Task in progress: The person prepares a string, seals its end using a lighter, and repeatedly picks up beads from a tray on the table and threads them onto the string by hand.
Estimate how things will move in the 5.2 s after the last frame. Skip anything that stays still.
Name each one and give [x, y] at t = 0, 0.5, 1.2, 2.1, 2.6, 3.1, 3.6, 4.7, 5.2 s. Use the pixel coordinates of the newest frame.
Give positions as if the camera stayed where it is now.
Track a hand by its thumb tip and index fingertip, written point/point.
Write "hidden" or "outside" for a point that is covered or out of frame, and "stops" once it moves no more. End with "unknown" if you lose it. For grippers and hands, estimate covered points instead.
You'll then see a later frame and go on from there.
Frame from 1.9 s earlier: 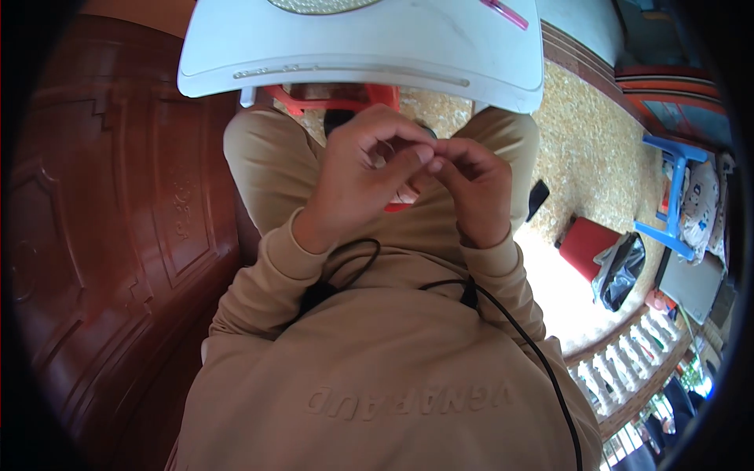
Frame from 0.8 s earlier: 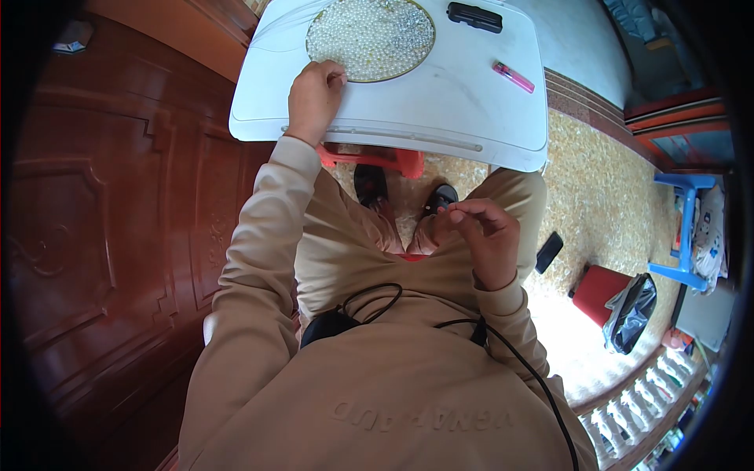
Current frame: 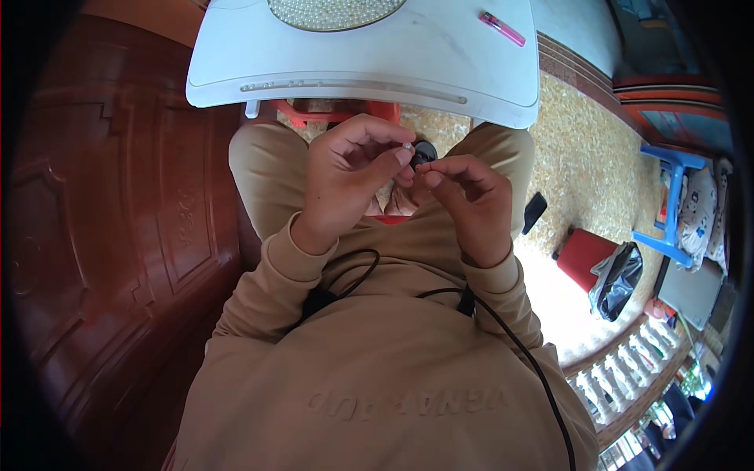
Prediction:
thin clear beading string: [419, 168] [420, 169] [417, 175] [421, 166] [441, 161] [434, 164] [440, 164] [419, 167] [420, 167]
white pearl bead: [408, 146] [409, 149] [412, 158] [417, 165] hidden hidden hidden hidden hidden
left hand: [402, 152]/[406, 139] [408, 158]/[413, 143] [409, 170]/[416, 157] [416, 137]/[430, 139] outside outside [383, 71]/[387, 65] [408, 171]/[411, 154] [414, 176]/[419, 164]
right hand: [428, 179]/[426, 172] [427, 190]/[422, 181] [424, 192]/[419, 185] [428, 181]/[425, 169] [442, 176]/[441, 167] [438, 174]/[434, 166] [443, 178]/[439, 168] [421, 182]/[419, 174] [423, 182]/[421, 175]

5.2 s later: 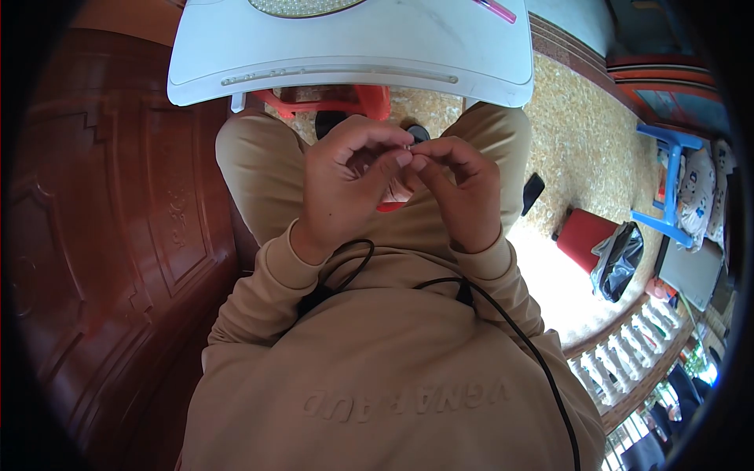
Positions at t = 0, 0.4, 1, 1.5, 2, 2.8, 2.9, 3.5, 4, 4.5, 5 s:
thin clear beading string: [411, 151] [420, 150] [419, 145] [437, 138] [417, 148] [405, 156] [406, 154] [413, 145] [426, 140] [433, 144] [424, 144]
white pearl bead: hidden hidden hidden hidden [395, 129] [398, 141] [402, 144] hidden hidden hidden hidden
left hand: [404, 160]/[409, 147] [403, 148]/[414, 141] [313, 7]/[318, 5] [339, 16]/[343, 13] [387, 134]/[390, 120] [396, 150]/[395, 133] [394, 152]/[399, 137] [399, 132]/[416, 129] outside outside [388, 133]/[393, 116]
right hand: [416, 167]/[413, 159] [415, 162]/[411, 150] [423, 160]/[423, 147] [441, 152]/[440, 141] [423, 162]/[419, 152] [420, 173]/[413, 166] [420, 170]/[413, 163] [419, 159]/[417, 150] [434, 150]/[430, 141] [440, 153]/[438, 144] [433, 153]/[430, 141]

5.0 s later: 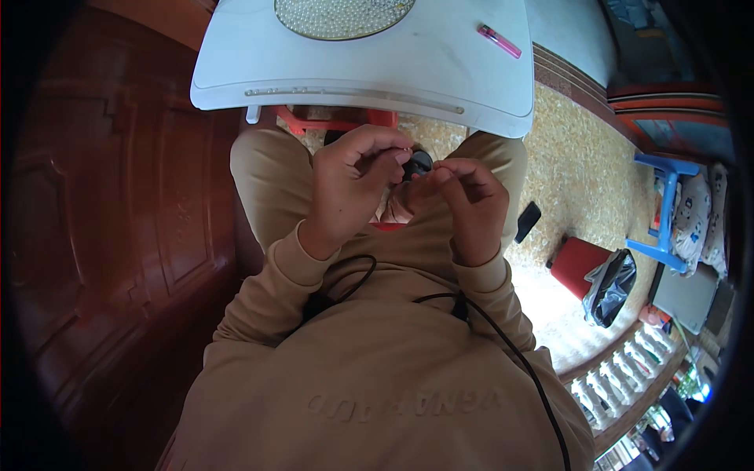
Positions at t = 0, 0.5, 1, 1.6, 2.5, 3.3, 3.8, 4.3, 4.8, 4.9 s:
small clear bead: [408, 150] [422, 161] [429, 166] hidden hidden hidden hidden hidden hidden hidden
left hand: [399, 156]/[404, 141] [420, 169]/[418, 155] [426, 178]/[427, 161] [417, 154]/[426, 150] [370, 65]/[373, 65] [400, 151]/[413, 139] [406, 160]/[417, 148] [416, 173]/[426, 172] [374, 12]/[384, 13] outside
right hand: [438, 177]/[436, 166] [434, 181]/[433, 172] [429, 183]/[428, 173] [430, 179]/[427, 168] [437, 179]/[434, 171] [425, 193]/[422, 189] [424, 193]/[419, 189] [421, 186]/[419, 173] stops

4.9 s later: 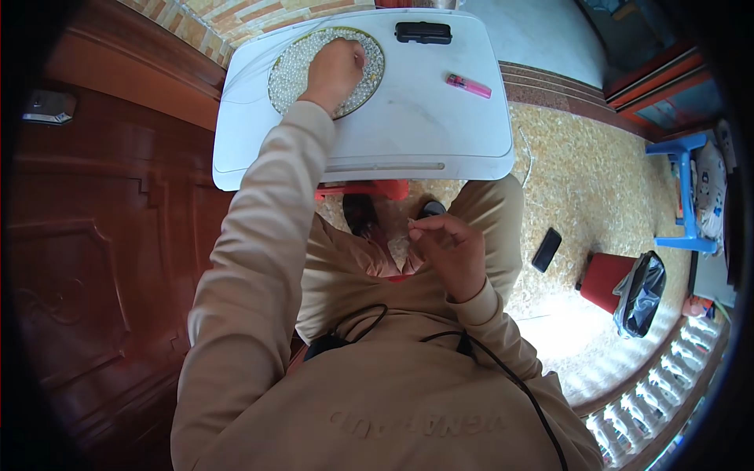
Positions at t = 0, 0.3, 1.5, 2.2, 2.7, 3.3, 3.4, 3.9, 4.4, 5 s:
left hand: [353, 64]/[360, 63] [355, 62]/[362, 64] [395, 235]/[395, 224] [405, 240]/[409, 231] [313, 122]/[314, 120] [313, 116]/[316, 116] [313, 116]/[317, 116] [380, 211]/[386, 201] [386, 222]/[394, 210] [385, 222]/[392, 209]
right hand: [414, 239]/[412, 229] [419, 243]/[416, 234] [410, 244]/[408, 235] [412, 244]/[409, 234] [416, 239]/[415, 229] [417, 240]/[416, 231] [417, 236]/[416, 229] [411, 244]/[409, 239] stops

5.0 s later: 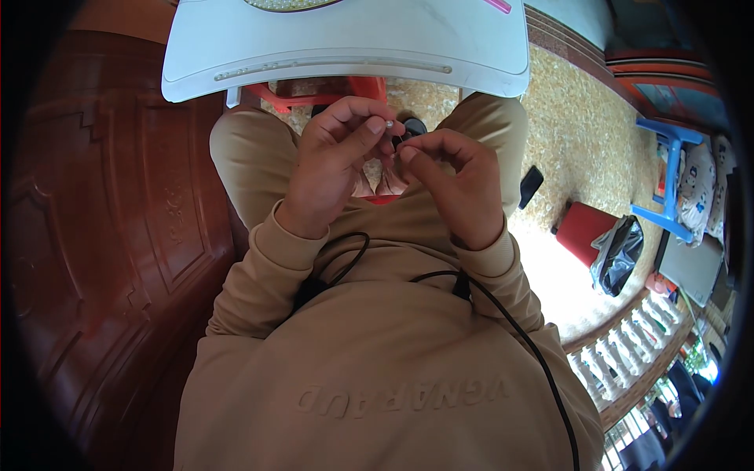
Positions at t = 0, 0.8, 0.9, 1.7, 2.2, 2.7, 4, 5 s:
thin clear beading string: [399, 142] [397, 144] [398, 144] [409, 137] [421, 142] [407, 142] stops
left hand: [382, 126]/[392, 111] [380, 128]/[393, 115] [383, 130]/[393, 117] outside outside outside [395, 142]/[397, 126] [406, 151]/[410, 140]
right hand: [408, 158]/[404, 156] [403, 160]/[402, 157] [403, 160]/[402, 157] [412, 151]/[412, 142] [424, 154]/[424, 145] [412, 155]/[412, 145] stops

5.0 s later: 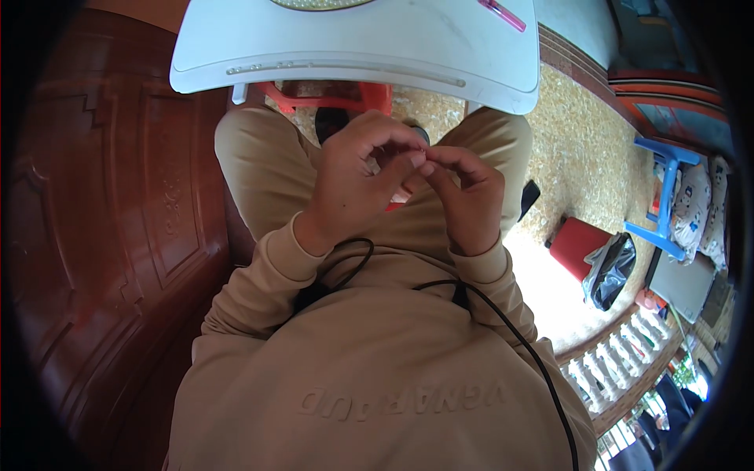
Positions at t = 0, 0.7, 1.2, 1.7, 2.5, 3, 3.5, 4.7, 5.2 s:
white pearl bead: hidden hidden hidden hidden [415, 131] [415, 134] [414, 138] [416, 154] hidden
left hand: [419, 161]/[425, 151] [301, 8]/[298, 8] [305, 6]/[302, 7] [306, 4]/[307, 9] [406, 130]/[418, 120] [403, 135]/[414, 120] [405, 144]/[412, 124] [403, 154]/[417, 132] outside

